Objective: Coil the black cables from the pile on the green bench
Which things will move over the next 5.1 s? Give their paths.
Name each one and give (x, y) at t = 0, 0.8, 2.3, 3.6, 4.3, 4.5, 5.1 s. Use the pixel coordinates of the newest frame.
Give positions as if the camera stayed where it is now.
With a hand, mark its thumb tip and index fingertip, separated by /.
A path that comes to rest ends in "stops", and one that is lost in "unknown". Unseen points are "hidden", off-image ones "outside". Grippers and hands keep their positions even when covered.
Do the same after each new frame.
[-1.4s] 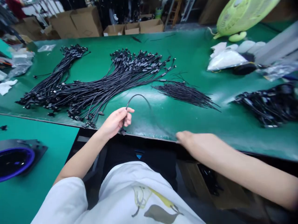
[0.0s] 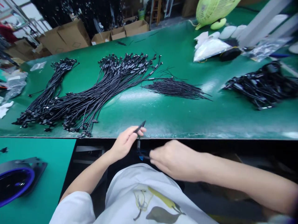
black cable: (139, 140) (142, 130) (147, 132) (151, 148) (151, 128) (152, 125) (153, 123)
left hand: (135, 132)/(139, 135) (130, 124)/(140, 133) (144, 135)/(152, 139) (151, 147)/(149, 156) (151, 132)/(148, 141) (152, 128)/(149, 136) (150, 128)/(153, 130)
right hand: (156, 153)/(161, 158) (147, 125)/(142, 121) (150, 122)/(148, 125) (151, 150)/(157, 149) (188, 97)/(182, 98) (195, 83)/(197, 87) (154, 133)/(153, 136)

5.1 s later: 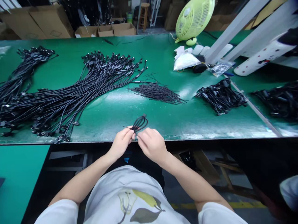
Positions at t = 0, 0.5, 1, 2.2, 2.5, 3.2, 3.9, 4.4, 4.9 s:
black cable: (137, 126) (142, 131) (128, 113) (134, 122) (135, 126) (138, 125) (237, 86) hidden hidden
black twist tie: (130, 128) hidden hidden (131, 127) (134, 129) (138, 127) hidden hidden hidden
left hand: (135, 130)/(138, 133) (134, 143)/(132, 143) (126, 124)/(135, 119) (132, 131)/(135, 125) (134, 128)/(140, 130) (141, 131)/(141, 136) (134, 124)/(132, 119) (131, 127)/(136, 126) (55, 91)/(59, 91)
right hand: (139, 135)/(138, 138) (135, 144)/(135, 143) (129, 126)/(131, 129) (137, 125)/(141, 124) (148, 120)/(142, 116) (147, 115)/(140, 111) (222, 85)/(227, 84) (214, 79)/(236, 80) (162, 87)/(160, 90)

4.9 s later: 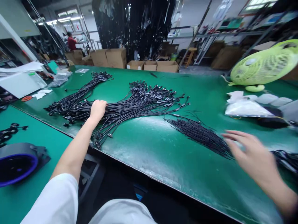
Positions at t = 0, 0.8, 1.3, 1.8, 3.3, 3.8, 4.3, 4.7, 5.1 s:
black cable: hidden (177, 107) (165, 169) (141, 132) (166, 165) (171, 178) (164, 190) (163, 196) (169, 188)
left hand: (108, 105)/(109, 105) (116, 120)/(119, 123) (158, 168)/(164, 172) (111, 129)/(121, 122) (155, 167)/(159, 174) (171, 187)/(171, 188) (165, 179)/(159, 185) (166, 197)/(157, 205) (173, 185)/(164, 195)
right hand: (215, 135)/(210, 136) (241, 104)/(243, 100) (171, 167)/(177, 171) (204, 166)/(192, 155) (187, 167)/(171, 168) (194, 170)/(174, 170) (172, 189)/(166, 171) (161, 202)/(167, 201) (170, 190)/(173, 189)

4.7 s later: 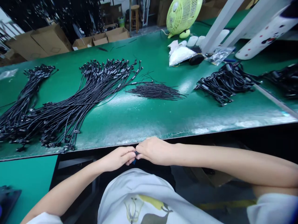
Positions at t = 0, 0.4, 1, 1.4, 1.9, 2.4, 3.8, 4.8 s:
black cable: (136, 153) (139, 144) (135, 137) (135, 138) (135, 148) (136, 143) (134, 132) (129, 124)
left hand: (136, 153)/(133, 161) (140, 141)/(137, 152) (132, 141)/(134, 135) (128, 138)/(132, 135) (134, 142)/(139, 151) (137, 146)/(136, 148) (138, 135)/(137, 142) (128, 125)/(127, 125)
right hand: (137, 158)/(142, 154) (140, 145)/(144, 143) (141, 136)/(146, 135) (140, 138)/(144, 136) (144, 141)/(141, 139) (141, 142)/(140, 142) (128, 130)/(129, 128) (138, 126)/(138, 127)

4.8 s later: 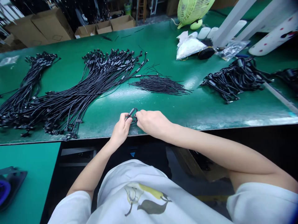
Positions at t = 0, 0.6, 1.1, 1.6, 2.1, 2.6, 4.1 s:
black cable: (132, 116) (129, 115) (133, 121) (138, 134) (138, 123) (129, 111) (141, 118)
left hand: (131, 117)/(130, 117) (124, 115)/(129, 111) (131, 115)/(136, 126) (140, 126)/(138, 134) (135, 122)/(133, 128) (130, 113)/(131, 119) (135, 127)/(138, 127)
right hand: (141, 118)/(141, 119) (134, 117)/(132, 121) (136, 115)/(129, 110) (141, 130)/(135, 123) (145, 118)/(142, 115) (176, 79)/(175, 81) (135, 132)/(132, 128)

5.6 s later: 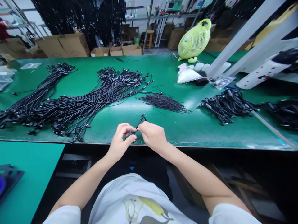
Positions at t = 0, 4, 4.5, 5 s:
black cable: hidden (170, 78) (140, 96) (140, 132)
left hand: (133, 132)/(135, 131) (100, 109)/(103, 111) (108, 116)/(107, 117) (128, 142)/(136, 142)

